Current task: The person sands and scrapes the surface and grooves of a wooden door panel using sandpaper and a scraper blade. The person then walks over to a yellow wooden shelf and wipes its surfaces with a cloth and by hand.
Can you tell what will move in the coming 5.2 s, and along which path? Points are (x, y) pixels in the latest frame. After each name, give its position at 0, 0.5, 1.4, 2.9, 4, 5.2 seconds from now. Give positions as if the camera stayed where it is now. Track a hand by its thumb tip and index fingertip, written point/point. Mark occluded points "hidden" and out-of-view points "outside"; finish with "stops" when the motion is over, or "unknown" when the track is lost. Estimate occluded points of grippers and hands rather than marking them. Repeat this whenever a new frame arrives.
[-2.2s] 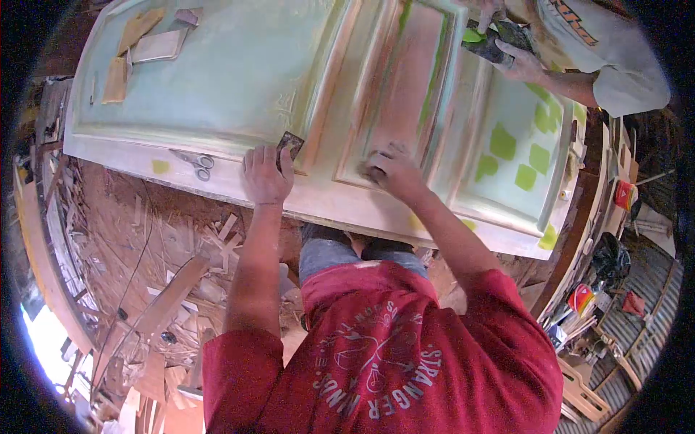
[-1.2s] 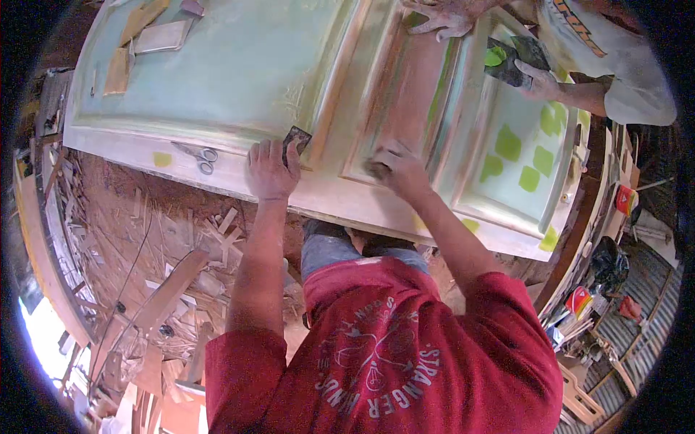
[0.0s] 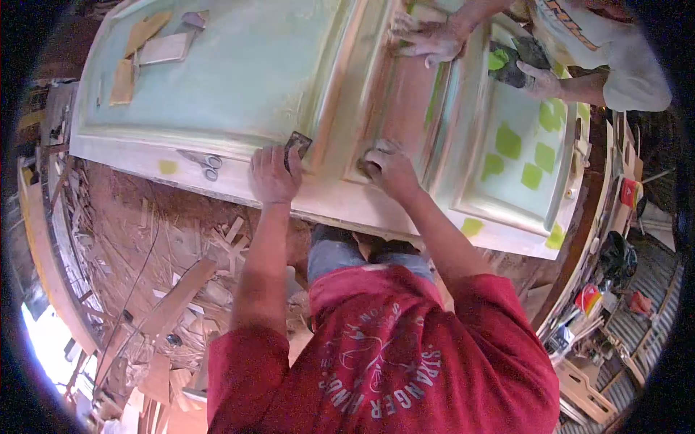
small folded piece of sandpaper: (369, 167) (388, 174) (392, 175) (417, 181) (405, 180) (406, 179)
right hand: (367, 167)/(367, 161) (381, 172)/(384, 163) (388, 176)/(389, 167) (419, 183)/(416, 179) (407, 182)/(406, 179) (411, 177)/(410, 175)

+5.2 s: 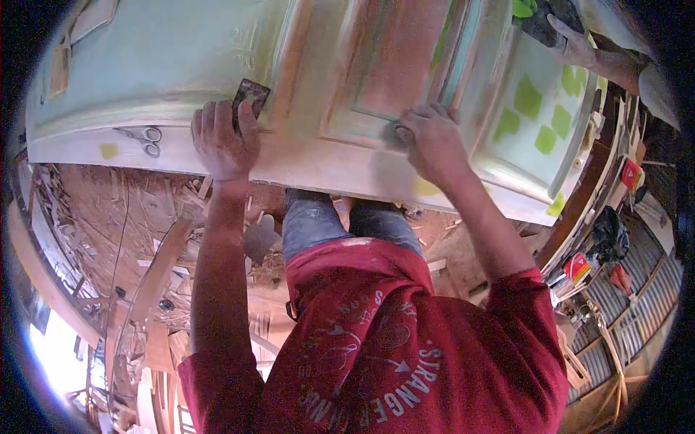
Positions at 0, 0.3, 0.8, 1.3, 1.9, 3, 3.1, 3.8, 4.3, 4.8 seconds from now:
dark metal scraper blade: (250, 102) (247, 103) (234, 107) (266, 128) (296, 181) (99, 200) (88, 188) (68, 150) (66, 149) (63, 155)
small folded piece of sandpaper: (403, 135) (355, 126) (468, 188) (460, 180) (437, 185) (93, 124) (118, 122) (123, 119) (76, 127) (53, 135)
left hand: (245, 100)/(233, 111) (243, 100)/(233, 111) (242, 106)/(233, 110) (280, 121)/(272, 123) (288, 202)/(276, 190) (80, 198)/(85, 210) (70, 185)/(75, 194) (51, 146)/(55, 153) (50, 145)/(53, 152) (45, 158)/(52, 159)
right hand: (410, 132)/(408, 129) (353, 127)/(352, 118) (467, 182)/(470, 173) (457, 178)/(471, 171) (432, 184)/(447, 174) (92, 129)/(93, 119) (118, 127)/(118, 116) (125, 130)/(121, 112) (78, 140)/(72, 127) (56, 143)/(51, 132)

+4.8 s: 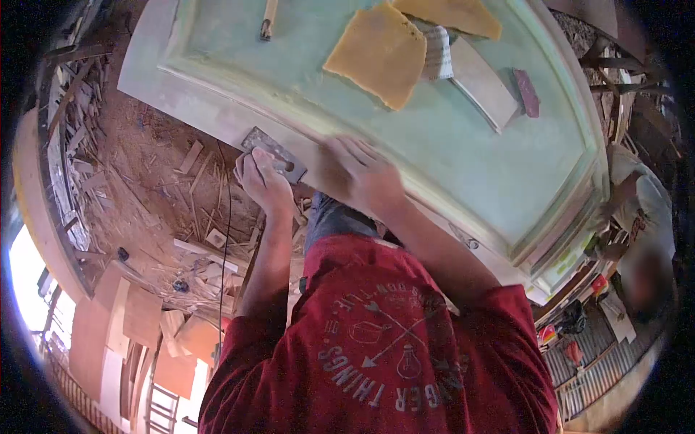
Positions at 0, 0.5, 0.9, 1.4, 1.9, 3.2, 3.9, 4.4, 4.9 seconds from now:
dark metal scraper blade: (274, 155) (270, 133) (273, 143) stops
small folded piece of sandpaper: (335, 149) (342, 147) (500, 239) (504, 247) (441, 198) (263, 82) (191, 58) (226, 70) (224, 71)
left hand: (261, 150)/(265, 156) (309, 141)/(289, 123) (400, 164)/(394, 132) (399, 156)/(388, 130) (262, 197)/(254, 199) (155, 58)/(142, 53) (154, 58)/(141, 53) (152, 58)/(140, 53) (145, 63)/(138, 52)
right hand: (349, 172)/(335, 141) (351, 169)/(335, 140) (499, 243)/(501, 231) (503, 246)/(507, 238) (445, 199)/(446, 193) (266, 81)/(258, 75) (197, 52)/(191, 50) (229, 66)/(224, 62) (230, 65)/(225, 62)

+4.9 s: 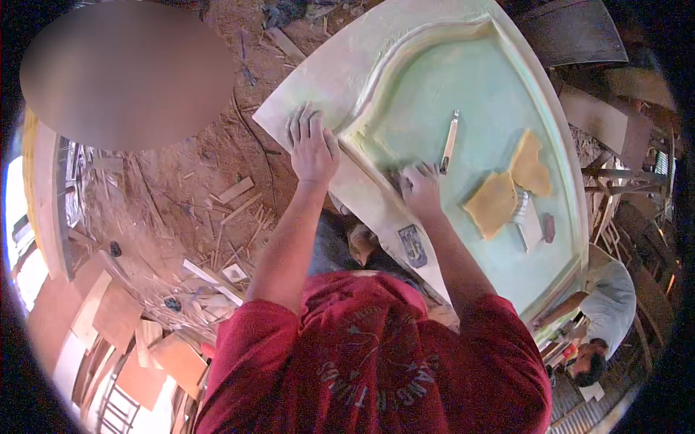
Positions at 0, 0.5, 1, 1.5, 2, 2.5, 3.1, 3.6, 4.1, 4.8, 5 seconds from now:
small folded piece of sandpaper: (399, 179) (412, 145) (410, 54) (119, 86) hidden hidden hidden hidden hidden hidden hidden
left hand: (327, 127)/(319, 107) (328, 131)/(318, 109) (185, 169)/(189, 156) (108, 141)/(109, 129) (64, 59)/(66, 60) unknown
right hand: (404, 176)/(402, 173) (413, 130)/(420, 135) (396, 47)/(406, 42) (116, 85)/(123, 79) unknown

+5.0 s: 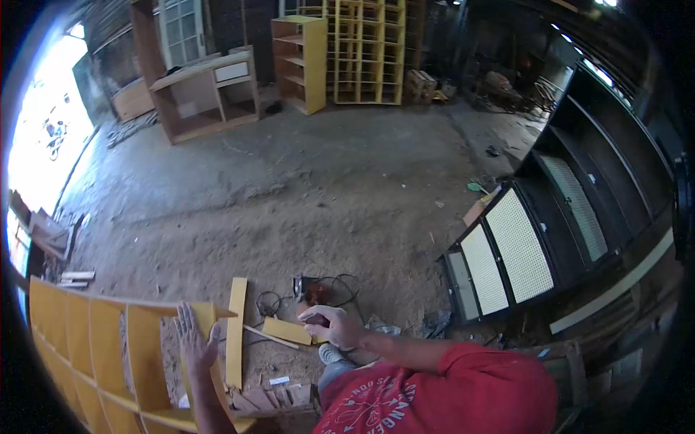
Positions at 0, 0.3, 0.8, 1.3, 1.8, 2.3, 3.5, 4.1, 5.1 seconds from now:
small folded piece of sandpaper: (315, 319) (288, 286) (326, 242) (340, 162) (357, 106) (350, 63) (348, 34) (338, 23) (326, 17)
left hand: (215, 330)/(186, 306) (206, 295)/(198, 293) (198, 296)/(193, 302) (320, 184)/(315, 185) (354, 132)/(350, 136) (306, 113)/(303, 118) (315, 23)/(314, 18) stops
right hand: (308, 328)/(303, 318) (279, 295)/(275, 284) (315, 248)/(313, 241) (333, 164)/(330, 161) (353, 105)/(351, 106) (347, 62)/(345, 63) (346, 34)/(346, 34) (336, 22)/(336, 23) (326, 19)/(324, 17)

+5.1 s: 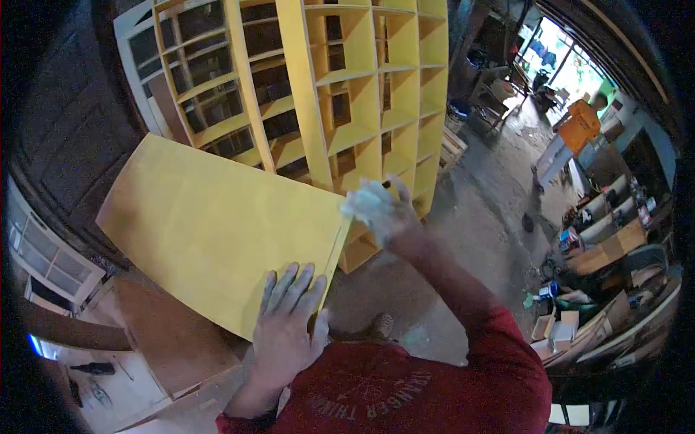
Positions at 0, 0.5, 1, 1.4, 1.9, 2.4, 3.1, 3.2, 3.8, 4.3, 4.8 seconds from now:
small folded piece of sandpaper: (362, 204) (343, 244) (367, 188) (349, 217) (350, 216) (333, 262) (345, 232) (343, 236) (333, 266) (337, 237) (412, 241)
left hand: (324, 315)/(319, 282) (321, 318)/(315, 284) (320, 319)/(317, 287) (319, 318)/(318, 286) (322, 315)/(320, 286) (317, 321)/(266, 265) (315, 331)/(278, 276) (318, 332)/(279, 276) (278, 330)/(247, 272) (276, 335)/(267, 271) (344, 314)/(325, 258)
right hand: (367, 219)/(349, 205) (355, 241)/(341, 233) (365, 200)/(351, 194) (355, 227)/(339, 222) (366, 195)/(355, 191) (341, 276)/(325, 266) (341, 260)/(325, 243) (336, 267)/(321, 250) (323, 324)/(308, 306) (352, 251)/(339, 236) (413, 244)/(406, 239)

